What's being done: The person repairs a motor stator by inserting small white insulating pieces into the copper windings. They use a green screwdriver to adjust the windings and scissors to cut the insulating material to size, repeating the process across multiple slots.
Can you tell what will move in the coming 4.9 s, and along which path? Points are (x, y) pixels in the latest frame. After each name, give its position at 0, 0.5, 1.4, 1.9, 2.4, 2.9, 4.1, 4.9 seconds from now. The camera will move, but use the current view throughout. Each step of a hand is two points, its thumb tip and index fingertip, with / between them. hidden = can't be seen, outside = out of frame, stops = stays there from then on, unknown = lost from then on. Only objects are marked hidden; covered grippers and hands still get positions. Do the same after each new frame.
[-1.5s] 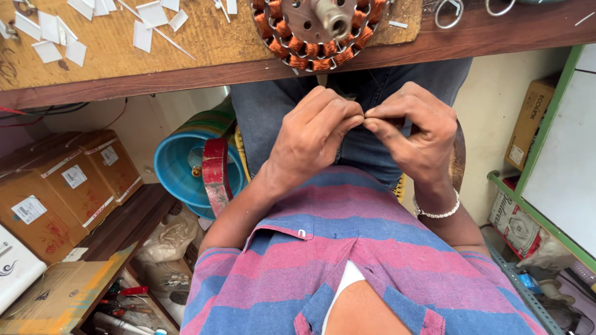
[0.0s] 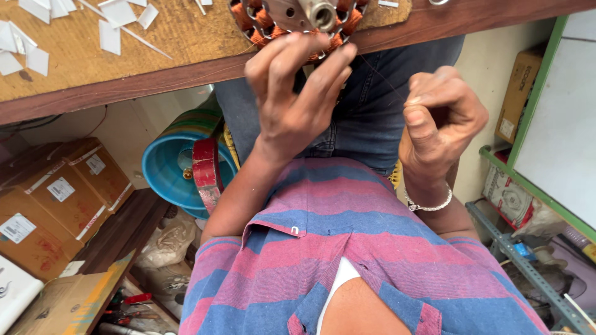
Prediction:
motor stator with copper windings: (298, 13) (289, 11) outside outside outside (304, 0) outside outside
thin copper wire: (384, 78) (367, 28) (354, 23) (350, 30) (345, 27) (347, 26) hidden hidden
left hand: (343, 68)/(342, 55) (351, 33)/(327, 3) (326, 36)/(322, 1) (325, 36)/(324, 5) (318, 31)/(320, 4) (322, 31)/(320, 6) (345, 30)/(342, 34) (341, 31)/(343, 23)
right hand: (410, 111)/(420, 105) (369, 38)/(391, 34) (352, 26)/(367, 30) (345, 27)/(356, 34) (337, 36)/(356, 34) (337, 42)/(352, 35) (384, 58)/(408, 16) (388, 69)/(417, 42)

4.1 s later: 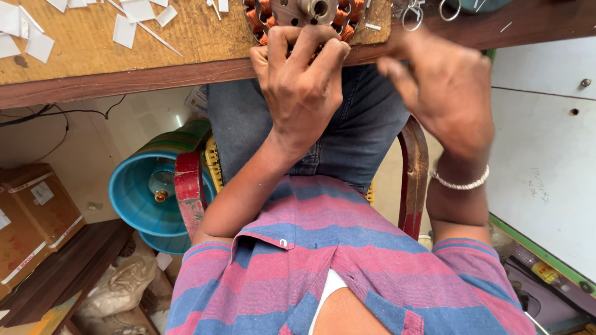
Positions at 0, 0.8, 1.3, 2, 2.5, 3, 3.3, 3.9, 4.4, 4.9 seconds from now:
motor stator with copper windings: (304, 11) outside outside outside outside (306, 20) (311, 18) (310, 16) (309, 20) (308, 30)
thin copper wire: hidden hidden (346, 81) (351, 77) (355, 74) (380, 60) (383, 74) (372, 56) (379, 60) (352, 72)
left hand: (343, 46)/(342, 47) (342, 44)/(345, 37) (344, 49)/(345, 41) (345, 51)/(350, 39) (345, 56)/(351, 43) (350, 50)/(347, 42) (361, 59)/(362, 48) (356, 55)/(359, 43) (352, 54)/(359, 42) (359, 57)/(360, 43)
right hand: (371, 73)/(390, 41) (374, 83)/(395, 63) (358, 129)/(353, 99) (366, 110)/(371, 88) (364, 127)/(351, 89) (408, 77)/(417, 75) (407, 95)/(406, 92) (367, 59)/(373, 46) (385, 62)/(389, 60) (499, 101)/(499, 87)

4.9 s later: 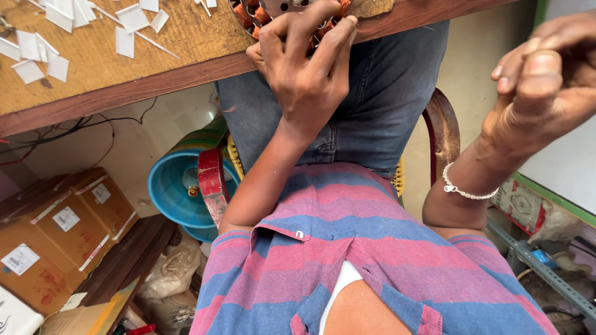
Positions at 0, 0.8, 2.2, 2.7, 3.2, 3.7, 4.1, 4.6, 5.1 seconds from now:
thin copper wire: (349, 49) (300, 79) (349, 79) (367, 54) (369, 58) (363, 60) (364, 40) stops
left hand: (356, 31)/(353, 14) (300, 117)/(295, 114) (341, 137)/(332, 132) (305, 72)/(301, 66) (343, 37)/(336, 25) (343, 37)/(335, 35) (344, 35)/(332, 18) (344, 34)/(335, 18) (344, 36)/(338, 27)
right hand: (532, 64)/(536, 44) (343, 106)/(339, 86) (356, 133)/(362, 119) (419, 91)/(416, 89) (451, 80)/(441, 73) (447, 71)/(444, 64) (379, 49)/(391, 53) (366, 49)/(380, 56) (367, 42)/(379, 55)

